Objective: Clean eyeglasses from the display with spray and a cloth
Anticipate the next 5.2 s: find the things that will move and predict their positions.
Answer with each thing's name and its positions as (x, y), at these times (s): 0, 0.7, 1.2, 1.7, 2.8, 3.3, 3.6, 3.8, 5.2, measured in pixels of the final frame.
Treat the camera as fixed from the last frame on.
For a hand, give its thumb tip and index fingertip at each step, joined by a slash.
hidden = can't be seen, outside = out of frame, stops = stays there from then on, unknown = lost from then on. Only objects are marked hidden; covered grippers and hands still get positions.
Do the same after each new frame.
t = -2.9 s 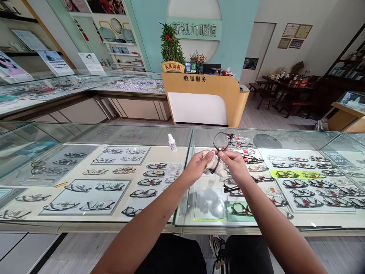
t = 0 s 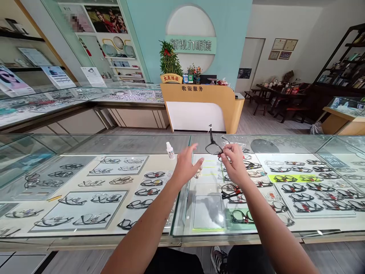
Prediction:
dark gray-framed eyeglasses: (220, 150) (217, 158) (213, 146) (212, 149) hidden hidden hidden hidden (213, 149)
left hand: (202, 159)/(199, 146) (199, 157)/(206, 155) (192, 150)/(195, 146) (186, 147)/(190, 141) unknown
right hand: (223, 154)/(219, 158) (221, 159)/(218, 161) (236, 146)/(232, 141) (240, 144)/(233, 140) unknown

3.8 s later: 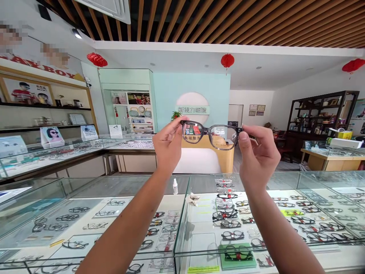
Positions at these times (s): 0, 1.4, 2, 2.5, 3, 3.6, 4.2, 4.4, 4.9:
dark gray-framed eyeglasses: (208, 133) (205, 180) (206, 187) (205, 187) (202, 188) (207, 182) (198, 187) (196, 186) (203, 181)
left hand: (185, 125)/(187, 117) (193, 179)/(194, 175) (192, 182)/(195, 180) (192, 181)/(194, 182) (191, 181)/(194, 183) (198, 183)/(198, 191) (198, 184)/(197, 191) (196, 183)/(194, 188) (203, 180)/(201, 181)
right hand: (243, 135)/(241, 130) (218, 175)/(216, 173) (216, 180)/(215, 180) (215, 181)/(214, 180) (213, 183)/(212, 183) (215, 182)/(215, 181) (203, 195)/(200, 189) (200, 198)/(197, 190) (197, 199)/(209, 203)

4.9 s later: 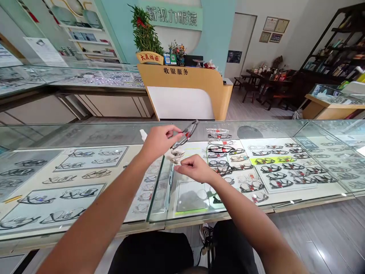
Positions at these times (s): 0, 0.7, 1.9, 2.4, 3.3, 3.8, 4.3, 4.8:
dark gray-framed eyeglasses: (185, 135) (221, 162) (221, 168) (220, 166) hidden hidden hidden hidden
black-framed eyeglasses with red tag: (219, 148) (219, 148) (219, 148) (223, 144) (182, 142) (192, 147) (193, 148) (190, 141)
left hand: (183, 135)/(182, 136) (223, 158)/(219, 157) (224, 166)/(222, 165) (223, 148)/(221, 148) (180, 144)/(178, 147) (187, 148)/(184, 151) (187, 148)/(186, 150) (182, 144)/(182, 146)
right hand: (172, 169)/(193, 170) (177, 184)/(196, 206) (195, 221)/(196, 211) (195, 195)/(194, 187) (195, 165)/(201, 155) (193, 154)/(199, 148) (195, 153)/(202, 149) (204, 141)/(209, 143)

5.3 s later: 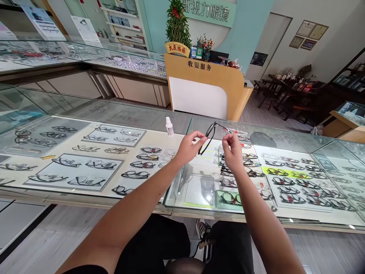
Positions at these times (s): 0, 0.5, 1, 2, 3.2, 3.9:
black-framed eyeglasses with red tag: (211, 135) (215, 139) (216, 138) (208, 134) (214, 141) (219, 140)
left hand: (207, 137)/(206, 139) (211, 142)/(209, 142) (208, 138)/(207, 139) (203, 132)/(201, 133) (210, 142)/(210, 144) (175, 127)/(171, 125)
right hand: (224, 140)/(224, 141) (215, 142)/(217, 140) (220, 145)/(226, 131) (230, 139)/(235, 131) (208, 148)/(209, 146) (218, 143)/(213, 142)

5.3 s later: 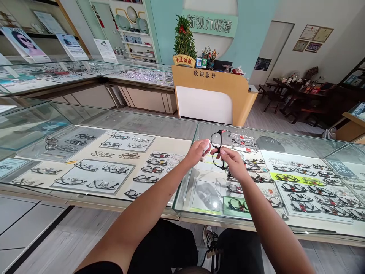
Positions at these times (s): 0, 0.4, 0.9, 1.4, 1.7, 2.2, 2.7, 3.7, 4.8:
black-framed eyeglasses with red tag: (218, 149) (228, 142) (230, 143) (229, 143) (228, 143) (228, 143) (228, 144) (216, 150) (215, 152)
cream cleaning cloth: (201, 154) (201, 154) (201, 154) (201, 154) (201, 154) (201, 154) (202, 154) (210, 143) (218, 144)
small white spray bottle: (205, 148) (211, 153) (179, 132) (175, 134) stops
left hand: (208, 139)/(207, 152) (217, 150)/(212, 160) (184, 134)/(182, 132) (182, 137)/(177, 133) (180, 137)/(168, 130) (201, 148)/(205, 142) (199, 149)/(203, 150) (208, 142)/(213, 134) (214, 139)/(213, 148)
right hand: (220, 150)/(213, 155) (230, 144)/(221, 145) (232, 143)/(222, 145) (231, 143)/(222, 145) (231, 144)/(222, 146) (230, 143)/(222, 147) (230, 143)/(222, 148) (217, 151)/(210, 156) (215, 153)/(213, 162)

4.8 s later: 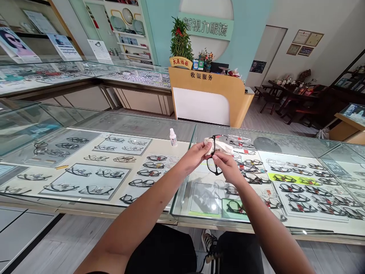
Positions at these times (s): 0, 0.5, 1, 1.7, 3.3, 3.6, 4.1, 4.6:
black-framed eyeglasses with red tag: (214, 155) (213, 156) (211, 158) (215, 157) (215, 154) (225, 149) (221, 151) (210, 156)
cream cleaning cloth: (217, 147) (219, 147) (215, 151) (214, 148) hidden (207, 145) (206, 159) (205, 176)
left hand: (212, 142)/(211, 151) (217, 150)/(208, 154) (211, 140)/(206, 152) (217, 149)/(213, 150) unknown
right hand: (213, 156)/(212, 165) (214, 157)/(212, 163) (207, 162)/(211, 166) (214, 156)/(215, 166) (217, 154)/(209, 161) (228, 150)/(219, 156) (223, 160)/(216, 157) (221, 160)/(208, 154)

